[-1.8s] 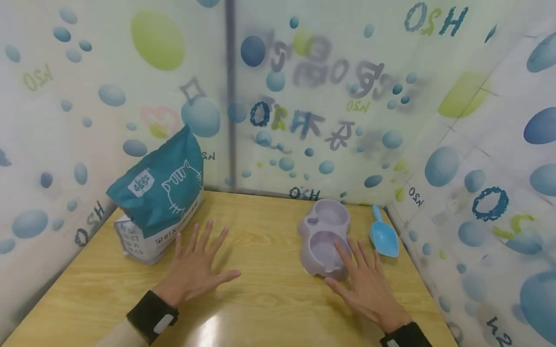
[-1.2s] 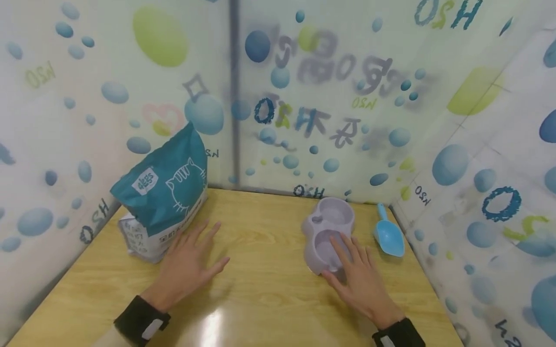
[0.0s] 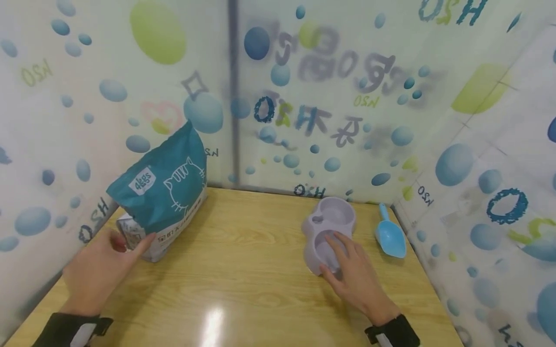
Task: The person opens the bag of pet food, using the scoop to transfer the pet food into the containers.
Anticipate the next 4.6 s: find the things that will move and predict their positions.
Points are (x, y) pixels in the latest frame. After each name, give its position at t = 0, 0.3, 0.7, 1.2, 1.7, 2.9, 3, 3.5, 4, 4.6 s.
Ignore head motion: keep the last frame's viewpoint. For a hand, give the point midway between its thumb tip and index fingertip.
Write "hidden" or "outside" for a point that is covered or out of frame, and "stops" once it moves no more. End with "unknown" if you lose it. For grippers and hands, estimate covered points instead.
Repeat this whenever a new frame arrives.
teal and white pet food bag: (163, 196) (163, 196) (162, 196) (167, 195) (184, 199) (232, 210) (235, 212) (247, 213) (253, 213) (263, 216)
left hand: (132, 245) (136, 223) (142, 221) (143, 224) (164, 230) (211, 244) (213, 245) (230, 248) (237, 249) (246, 248)
right hand: (319, 251) (316, 248) (311, 245) (296, 235) (280, 231) (257, 231) (256, 230) (255, 228) (264, 227) (280, 225)

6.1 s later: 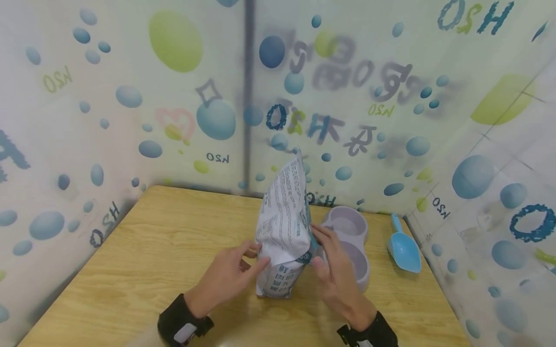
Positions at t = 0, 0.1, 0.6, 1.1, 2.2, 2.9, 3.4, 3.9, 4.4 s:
left hand: (261, 257) (260, 253) (268, 229) (284, 211) (301, 197) stops
right hand: (308, 239) (311, 237) (309, 210) (304, 202) (303, 205) (300, 206) (300, 206) (304, 203) (304, 201)

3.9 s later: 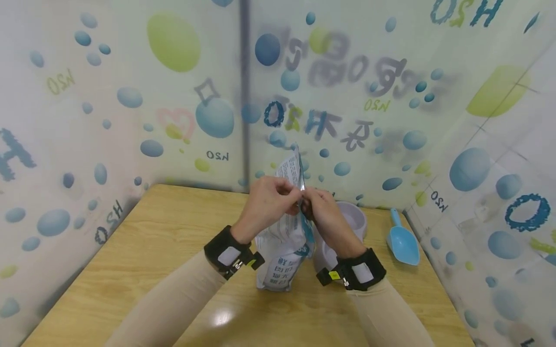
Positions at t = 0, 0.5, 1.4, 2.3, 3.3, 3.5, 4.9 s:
left hand: (296, 195) (297, 193) (294, 193) (292, 196) (292, 184) (291, 186) (282, 186)
right hand: (300, 197) (300, 195) (301, 196) (302, 191) (293, 189) (296, 190) (305, 185)

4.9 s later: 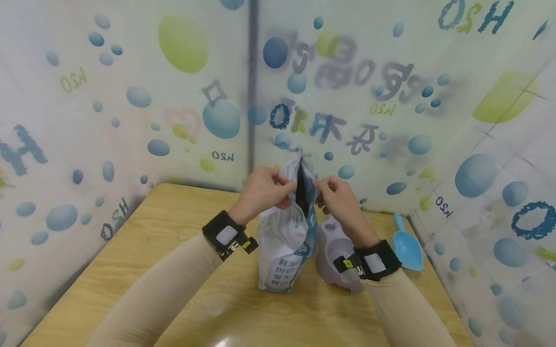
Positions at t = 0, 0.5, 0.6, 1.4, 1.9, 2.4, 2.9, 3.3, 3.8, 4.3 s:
teal and white pet food bag: (288, 228) (288, 229) (288, 228) (289, 227) (290, 227) (291, 227) (286, 228) (265, 224) (239, 231) (243, 236)
left hand: (287, 188) (280, 186) (277, 183) (259, 173) (274, 180) (271, 188) (260, 180) (247, 173) (255, 181) (274, 209)
right hand: (310, 187) (317, 190) (323, 189) (335, 186) (322, 183) (320, 189) (314, 188) (294, 196) (274, 223) (289, 249)

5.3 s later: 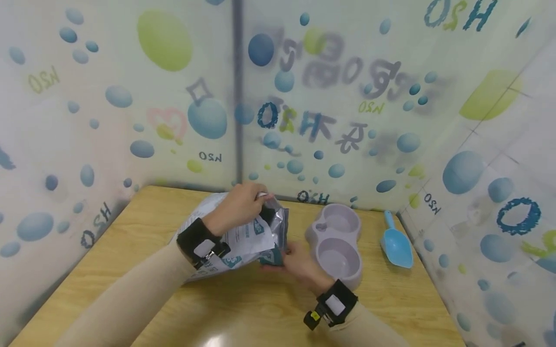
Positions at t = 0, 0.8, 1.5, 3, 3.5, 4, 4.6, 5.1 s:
teal and white pet food bag: (230, 239) (228, 238) (225, 236) (224, 232) stops
blue plastic scoop: (397, 246) (397, 246) (397, 246) (397, 246) (397, 246) (397, 246) (392, 241) (377, 252)
left hand: (266, 201) (249, 215) (248, 211) (250, 220) (251, 220) (249, 219) stops
right hand: (270, 251) (275, 261) (261, 266) (274, 272) (285, 259) (362, 212) (378, 225) (384, 242)

